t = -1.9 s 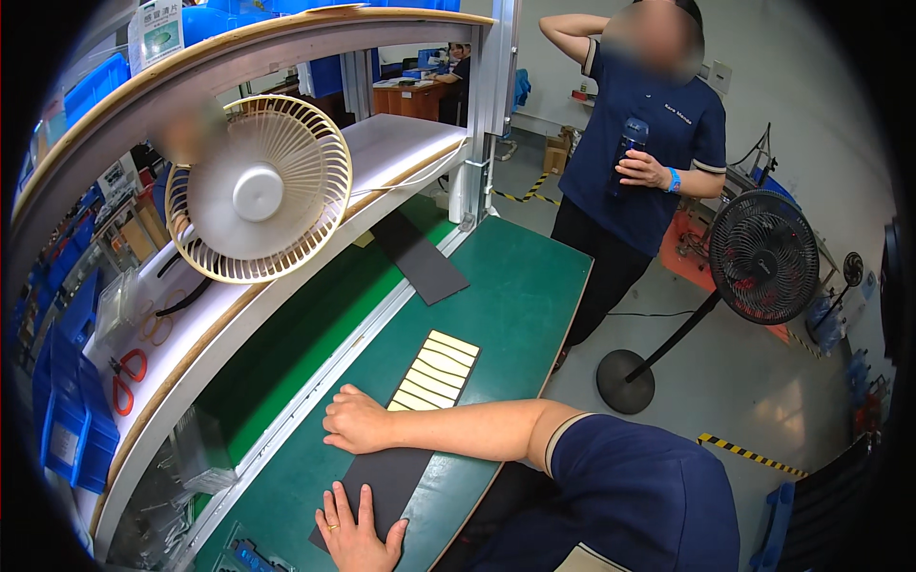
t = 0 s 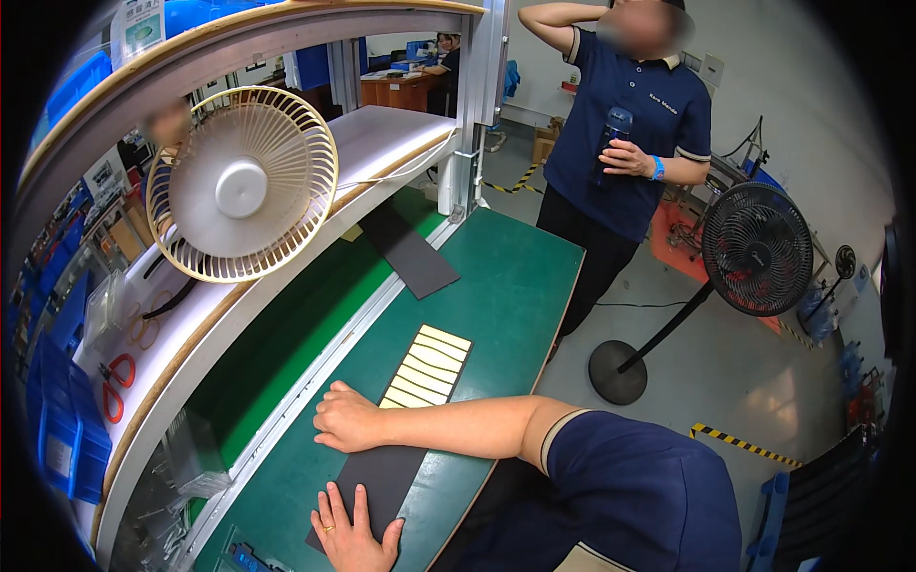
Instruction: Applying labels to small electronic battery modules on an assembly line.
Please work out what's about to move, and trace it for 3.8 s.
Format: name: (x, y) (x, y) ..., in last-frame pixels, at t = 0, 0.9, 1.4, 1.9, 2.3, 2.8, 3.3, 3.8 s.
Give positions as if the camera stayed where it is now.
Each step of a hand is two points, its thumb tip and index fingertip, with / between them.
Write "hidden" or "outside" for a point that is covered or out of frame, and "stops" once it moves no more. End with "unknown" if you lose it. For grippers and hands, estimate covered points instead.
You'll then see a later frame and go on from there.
right hand: (320, 442)/(334, 434) (320, 441)/(334, 433) (321, 441)/(334, 432) (328, 423)/(324, 451) outside/(317, 69) (368, 385)/(360, 376) (382, 365)/(383, 367) (373, 390)/(376, 387)

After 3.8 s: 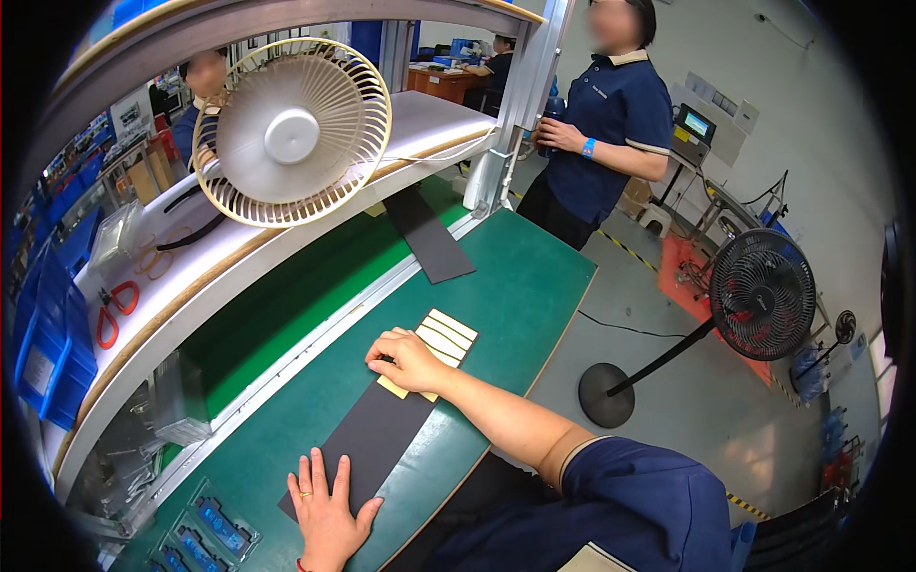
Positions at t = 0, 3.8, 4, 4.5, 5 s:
right hand: (372, 366)/(375, 364) (412, 387)/(393, 358) (334, 318)/(311, 299) unknown

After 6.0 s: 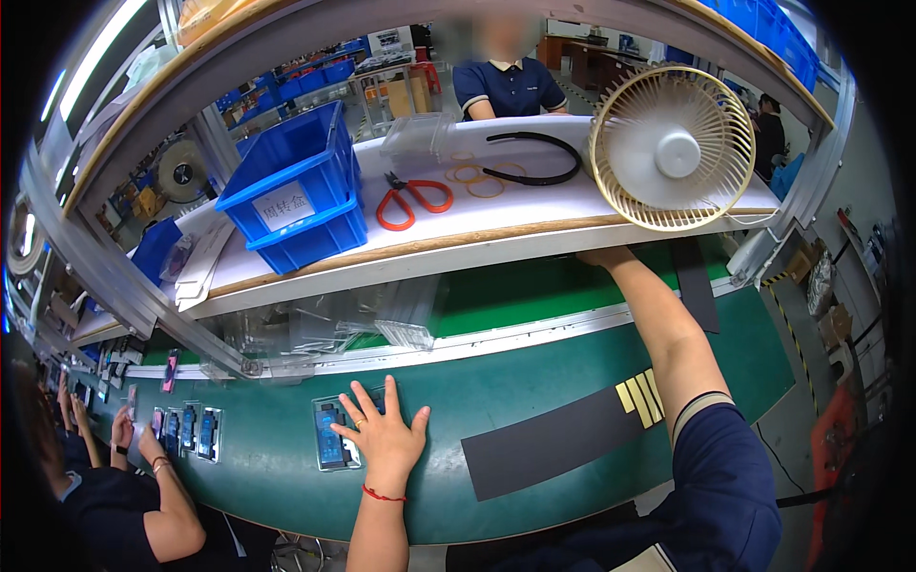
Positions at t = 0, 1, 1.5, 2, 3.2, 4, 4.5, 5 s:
blue battery module in clear tray: hidden (447, 384) (446, 389) (471, 391) (468, 411) stops
left hand: (429, 413)/(387, 381) (520, 421)/(517, 384) (509, 428)/(510, 411) (499, 415)/(487, 380) (487, 453)/(489, 426) (488, 456)/(490, 429) (474, 452)/(479, 428) (479, 452)/(483, 427)
right hand: (573, 240)/(570, 224) (577, 301)/(578, 268) (605, 254)/(621, 230) (638, 372)/(642, 362) (578, 387)/(578, 381) (481, 388)/(475, 380) (635, 401)/(630, 398) (646, 420)/(651, 410)

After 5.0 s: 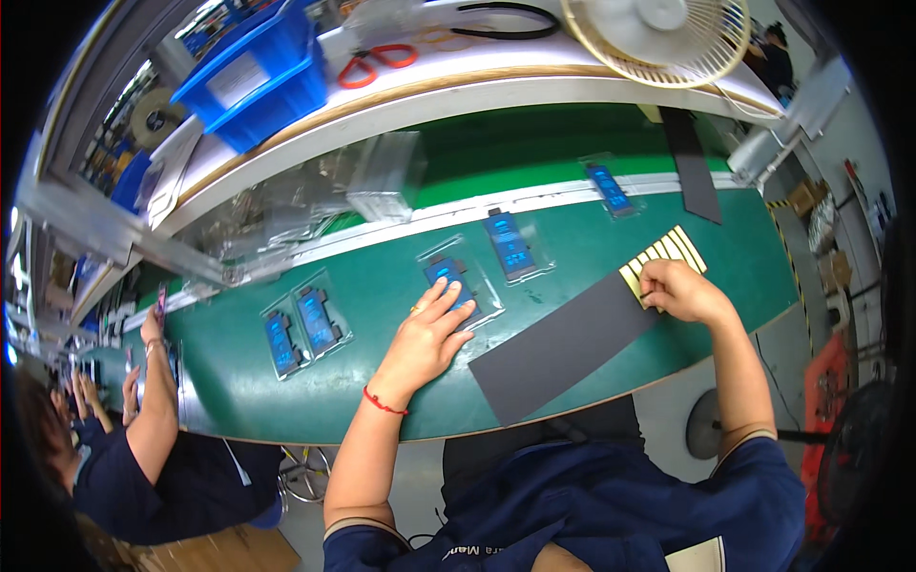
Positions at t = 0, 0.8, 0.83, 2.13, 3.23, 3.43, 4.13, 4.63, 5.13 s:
blue battery module in clear tray: (451, 287) (446, 292) (445, 290) (394, 283) stops
blue battery module in clear tray: (510, 243) (510, 243) (510, 243) (501, 267) (498, 274) stops
left hand: (467, 335)/(469, 305) (473, 340)/(464, 307) (472, 339)/(464, 307) (519, 313)/(524, 273) (513, 324)/(513, 292) (513, 326)/(514, 293) (500, 322)/(505, 290) (510, 328)/(510, 295) (511, 324)/(511, 291)
right hand: (647, 306)/(651, 295) (482, 300)/(467, 290) (479, 300)/(466, 288) (653, 318)/(649, 305) (530, 239)/(524, 237) (521, 246)/(512, 246) (558, 260)/(559, 245) (655, 322)/(653, 311) (568, 280)/(562, 276)

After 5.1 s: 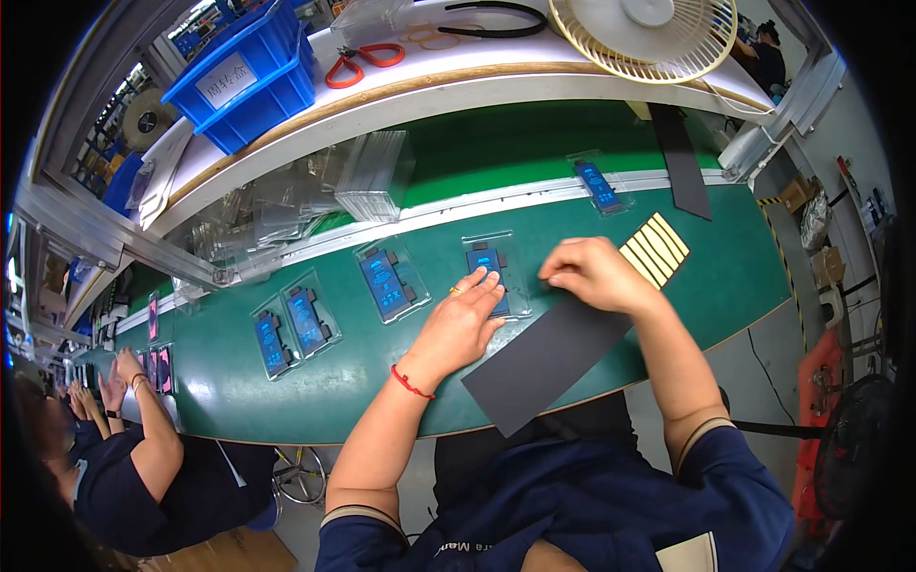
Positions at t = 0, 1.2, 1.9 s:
blue battery module in clear tray: (487, 279) (426, 285) (381, 304)
blue battery module in clear tray: (597, 184) (597, 189) (498, 247)
left hand: (500, 323)/(500, 291) (447, 313)/(431, 290) (486, 295)/(504, 265)
right hand: (557, 279)/(551, 275) (587, 219)/(607, 176) (553, 288)/(546, 260)

